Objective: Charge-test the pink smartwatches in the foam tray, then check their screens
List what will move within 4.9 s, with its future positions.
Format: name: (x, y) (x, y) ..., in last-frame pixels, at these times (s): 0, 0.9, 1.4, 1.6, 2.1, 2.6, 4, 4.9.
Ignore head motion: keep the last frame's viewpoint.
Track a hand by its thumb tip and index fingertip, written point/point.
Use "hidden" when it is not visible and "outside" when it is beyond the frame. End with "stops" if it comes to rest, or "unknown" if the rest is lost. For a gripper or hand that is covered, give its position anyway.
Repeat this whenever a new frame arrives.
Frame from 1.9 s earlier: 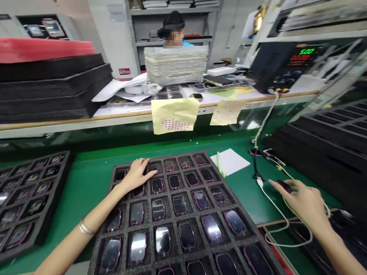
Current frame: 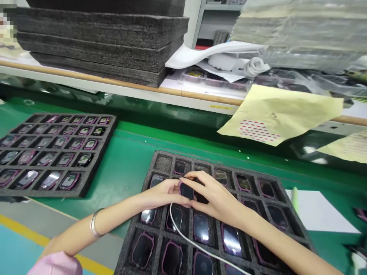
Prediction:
black charging dock with white cable: (183, 192) (177, 199) (181, 197) (182, 193) (177, 197) (179, 202) (182, 192) (179, 195)
pink smartwatch: (187, 191) (182, 196) (185, 193) (187, 189) (181, 192) (182, 197) (161, 164) (161, 164)
pink smartwatch: (180, 167) (180, 167) (180, 167) (180, 167) (180, 167) (180, 167) hidden (181, 192)
left hand: (192, 205)/(193, 193) (189, 203)/(188, 198) (191, 209)/(190, 199) (190, 209)/(194, 192) (187, 197)/(187, 189) (184, 197)/(189, 203) (189, 208)/(186, 193) (190, 197)/(190, 191)
right hand: (188, 200)/(179, 183) (184, 203)/(177, 186) (187, 200)/(180, 181) (187, 196)/(182, 178) (182, 200)/(177, 181) (190, 193)/(178, 184) (162, 170)/(163, 156) (180, 201)/(174, 182)

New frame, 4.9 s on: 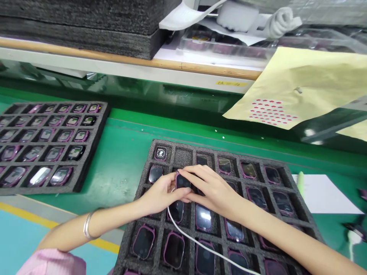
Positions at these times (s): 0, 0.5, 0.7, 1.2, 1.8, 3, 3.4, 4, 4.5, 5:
black charging dock with white cable: (181, 184) (180, 187) (181, 189) (181, 190) (182, 190) (180, 183) (194, 193) (203, 201) (204, 204) (204, 205)
pink smartwatch: (183, 182) (183, 185) (182, 187) (183, 187) (184, 187) (191, 176) (185, 162) stops
pink smartwatch: (202, 160) (202, 160) (202, 160) (202, 160) (202, 160) hidden (209, 164) (207, 199) (207, 203) (206, 204)
left hand: (194, 188)/(193, 181) (193, 191)/(189, 186) (193, 191)/(188, 188) (192, 192)/(186, 191) (189, 193)/(189, 191) (193, 201)/(190, 183) (212, 212)/(200, 201) (227, 220)/(212, 204) (221, 211)/(210, 203) (214, 211)/(211, 205)
right hand: (183, 192)/(176, 173) (183, 193)/(177, 176) (183, 195)/(178, 176) (183, 196)/(180, 176) (184, 194)/(181, 177) (187, 182)/(185, 165) (202, 167)/(200, 157) (208, 210)/(206, 192) stops

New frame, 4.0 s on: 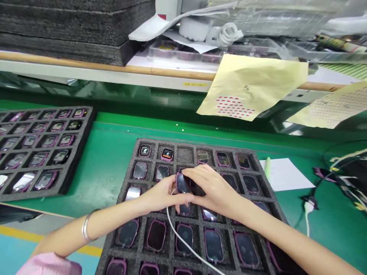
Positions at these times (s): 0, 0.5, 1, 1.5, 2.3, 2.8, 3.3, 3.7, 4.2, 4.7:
black charging dock with white cable: (180, 186) (182, 188) (182, 190) (183, 190) (183, 190) (183, 190) (184, 193) (201, 198) (197, 195) (196, 198)
pink smartwatch: (183, 183) (185, 187) (184, 188) (184, 188) (184, 188) (185, 188) (189, 158) stops
pink smartwatch: (202, 157) (202, 157) (202, 157) (202, 157) (202, 157) (202, 157) (206, 160) (210, 164) (199, 194) (199, 196)
left hand: (197, 197)/(189, 188) (194, 191)/(188, 188) (190, 193)/(189, 190) (189, 193)/(189, 190) (189, 195)/(189, 191) (189, 193)/(189, 190) (197, 208)/(194, 192) (218, 212)/(207, 206) (211, 199)/(201, 197) (206, 199)/(203, 196)
right hand: (185, 193)/(182, 177) (188, 193)/(180, 178) (186, 194)/(180, 178) (184, 197)/(182, 179) (184, 197)/(182, 179) (186, 196)/(182, 180) (196, 163)/(195, 148) (203, 173)/(208, 160) (198, 202)/(196, 187) (199, 203)/(197, 188)

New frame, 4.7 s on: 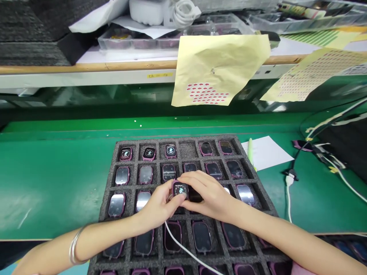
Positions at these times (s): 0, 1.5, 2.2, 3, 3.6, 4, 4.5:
black charging dock with white cable: (179, 192) (178, 189) (196, 189) (193, 195) (194, 198) (194, 197) (196, 192)
pink smartwatch: (180, 190) (185, 187) (186, 152) stops
pink smartwatch: (206, 148) (206, 148) (208, 147) (195, 193) (196, 196) (196, 196) (207, 149)
pink smartwatch: (225, 147) (225, 147) (225, 147) (225, 147) (225, 147) (225, 147) (218, 165)
left hand: (187, 192)/(187, 188) (191, 200)/(189, 186) (210, 213)/(204, 199) (205, 197)/(200, 194) (202, 201)/(201, 197) (202, 200)/(201, 197) (210, 207)/(204, 189)
right hand: (181, 197)/(178, 183) (185, 194)/(182, 176) (206, 156)/(206, 146) (197, 202)/(191, 187) (198, 202)/(192, 187) (197, 204)/(192, 189) (207, 155)/(206, 143)

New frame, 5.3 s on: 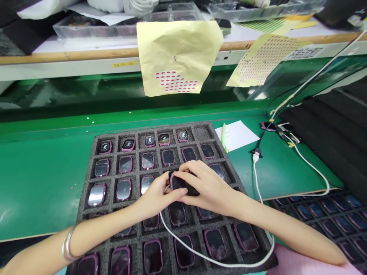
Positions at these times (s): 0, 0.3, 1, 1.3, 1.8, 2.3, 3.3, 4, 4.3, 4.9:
black charging dock with white cable: (173, 181) (175, 183) (176, 185) (176, 186) (176, 186) (177, 186) (179, 184) (176, 186) stops
pink smartwatch: (178, 183) (177, 182) (178, 183) (177, 184) (177, 185) (178, 185) (201, 134) stops
pink smartwatch: (208, 151) (208, 151) (208, 151) (208, 151) (208, 151) (208, 151) (211, 148) (178, 185) stops
left hand: (187, 190)/(185, 179) (184, 186)/(185, 180) (184, 187)/(185, 184) (184, 187)/(185, 185) (183, 185)/(185, 181) (184, 188)/(184, 183) (188, 200)/(185, 190) (187, 190)/(186, 187) stops
right hand: (178, 196)/(175, 180) (176, 190)/(172, 177) (175, 193)/(173, 175) (176, 192)/(173, 175) (174, 194)/(173, 177) (178, 195)/(175, 178) (207, 157)/(208, 145) (175, 194)/(174, 177) stops

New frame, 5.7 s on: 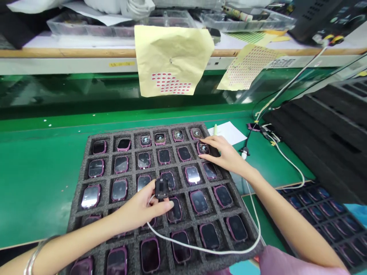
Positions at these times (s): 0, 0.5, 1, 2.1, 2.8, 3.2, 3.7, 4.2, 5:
black charging dock with white cable: (162, 188) (162, 187) (159, 189) (158, 190) (159, 191) (162, 189) (148, 188) (144, 190) (146, 192)
pink smartwatch: (184, 154) (184, 151) (160, 186) (158, 189) (158, 189) (184, 150) (181, 151) (178, 151) (178, 151)
pink smartwatch: (164, 157) (164, 157) (164, 157) (164, 157) (164, 157) (164, 157) (164, 154) (145, 188) (146, 191)
left hand: (172, 201)/(173, 188) (170, 207)/(171, 192) (167, 189)/(168, 188) (169, 192)/(167, 191) (167, 193)/(168, 187) (173, 211)/(170, 193) (155, 211)/(156, 193) (151, 191)/(151, 190) (152, 193)/(153, 190)
right hand: (201, 152)/(199, 141) (182, 155)/(181, 145) (162, 194)/(153, 183) (160, 197)/(155, 181) (158, 201)/(156, 182) (185, 155)/(183, 144) (162, 160)/(163, 148) (145, 197)/(140, 182) (145, 201)/(142, 185)

